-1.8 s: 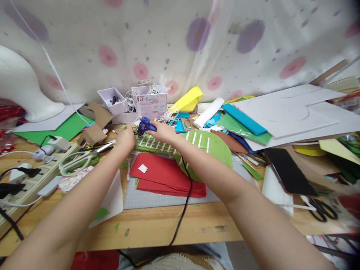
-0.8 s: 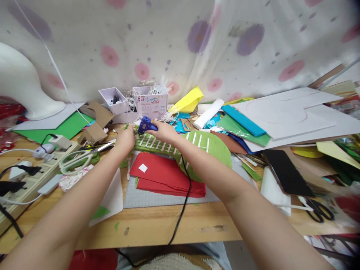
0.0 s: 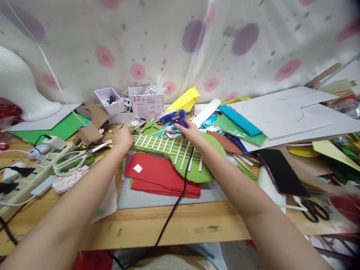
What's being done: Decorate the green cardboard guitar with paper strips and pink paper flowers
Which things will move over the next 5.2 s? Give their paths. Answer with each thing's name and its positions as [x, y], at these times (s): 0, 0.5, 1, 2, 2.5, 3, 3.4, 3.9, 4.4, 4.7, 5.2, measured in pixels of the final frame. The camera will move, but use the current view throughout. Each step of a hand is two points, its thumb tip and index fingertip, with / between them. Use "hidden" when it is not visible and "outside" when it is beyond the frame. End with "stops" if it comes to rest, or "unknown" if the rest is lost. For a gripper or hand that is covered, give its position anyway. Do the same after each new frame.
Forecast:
blue hot glue gun: [175, 118] [179, 117] [179, 118] [182, 116] [184, 116] [185, 116] [184, 116] [187, 115] [194, 115] stops
left hand: [130, 135]/[129, 133] [132, 136]/[132, 136] [131, 137]/[133, 137] [136, 140]/[136, 142] [138, 127]/[137, 133] [136, 125]/[134, 129] [139, 127]/[135, 129] stops
right hand: [173, 124]/[177, 125] [178, 123]/[181, 124] [177, 124]/[180, 125] [180, 122]/[184, 124] [181, 121]/[186, 123] [181, 121]/[186, 122] [181, 121]/[186, 123] [185, 120]/[188, 123] [191, 120]/[195, 123] stops

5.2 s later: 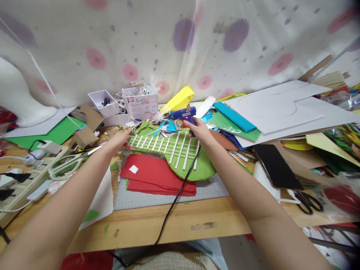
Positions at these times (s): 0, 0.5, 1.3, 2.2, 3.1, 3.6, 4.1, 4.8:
blue hot glue gun: [184, 114] [182, 115] [181, 116] [168, 117] [183, 110] [213, 123] [190, 118] [188, 120]
left hand: [132, 130]/[132, 131] [129, 132]/[129, 129] [124, 139]/[124, 132] [132, 144]/[133, 135] [131, 144]/[133, 134] unknown
right hand: [182, 120]/[186, 122] [180, 121]/[185, 124] [179, 121]/[183, 123] [168, 124]/[171, 123] [179, 121]/[183, 118] [210, 128]/[212, 124] [190, 126]/[191, 120] [144, 140]/[135, 135]

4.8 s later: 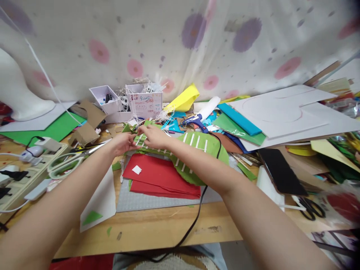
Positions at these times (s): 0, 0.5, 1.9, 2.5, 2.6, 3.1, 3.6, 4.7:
blue hot glue gun: [194, 121] [194, 121] [194, 121] [194, 121] [194, 121] [194, 120] [195, 114] [192, 110]
left hand: [134, 144]/[137, 132] [133, 143]/[136, 133] [139, 143]/[140, 128] [128, 132]/[125, 132] [129, 133]/[126, 132] [134, 137]/[129, 134] [134, 135]/[127, 133] [139, 128]/[139, 127]
right hand: [148, 140]/[138, 134] [143, 140]/[138, 134] [157, 136]/[147, 132] [174, 132]/[168, 132] [179, 131]/[175, 131] [196, 126]/[202, 124] [196, 120]/[200, 117] [189, 119]/[196, 114]

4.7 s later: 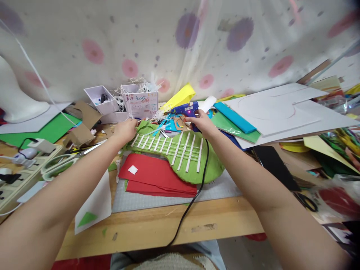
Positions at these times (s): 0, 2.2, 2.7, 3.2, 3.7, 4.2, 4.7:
blue hot glue gun: [187, 110] [197, 117] [188, 123] [156, 132] [146, 131] [150, 128] [147, 130]
right hand: [184, 119]/[191, 114] [194, 127]/[197, 119] [187, 133]/[188, 130] [157, 139]/[161, 137] [147, 138]/[151, 136] [151, 135]/[155, 134] [146, 138]/[149, 135]

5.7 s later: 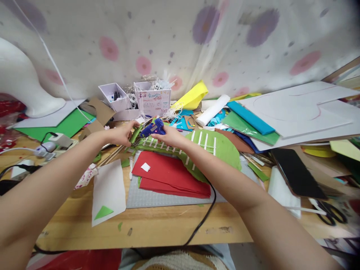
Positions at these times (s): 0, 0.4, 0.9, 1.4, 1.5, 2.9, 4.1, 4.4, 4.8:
blue hot glue gun: [153, 128] [152, 130] [151, 130] [152, 129] [152, 128] [154, 126] [158, 121] [158, 120] [156, 123]

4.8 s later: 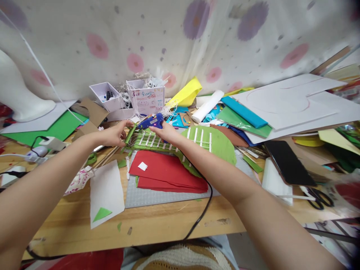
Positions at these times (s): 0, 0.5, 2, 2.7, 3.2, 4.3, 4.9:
blue hot glue gun: [151, 121] [151, 123] [167, 121] [174, 111] [147, 111] [145, 114] [169, 107]
left hand: [128, 146]/[135, 128] [127, 145]/[135, 127] [129, 146]/[136, 129] [128, 145]/[137, 129] [128, 145]/[136, 130] [128, 145]/[140, 132] [128, 146]/[140, 136]
right hand: [148, 127]/[154, 128] [147, 129]/[152, 130] [165, 127]/[168, 128] [168, 115]/[169, 118] [141, 113]/[144, 114] [141, 118]/[144, 117] [165, 112]/[167, 111]

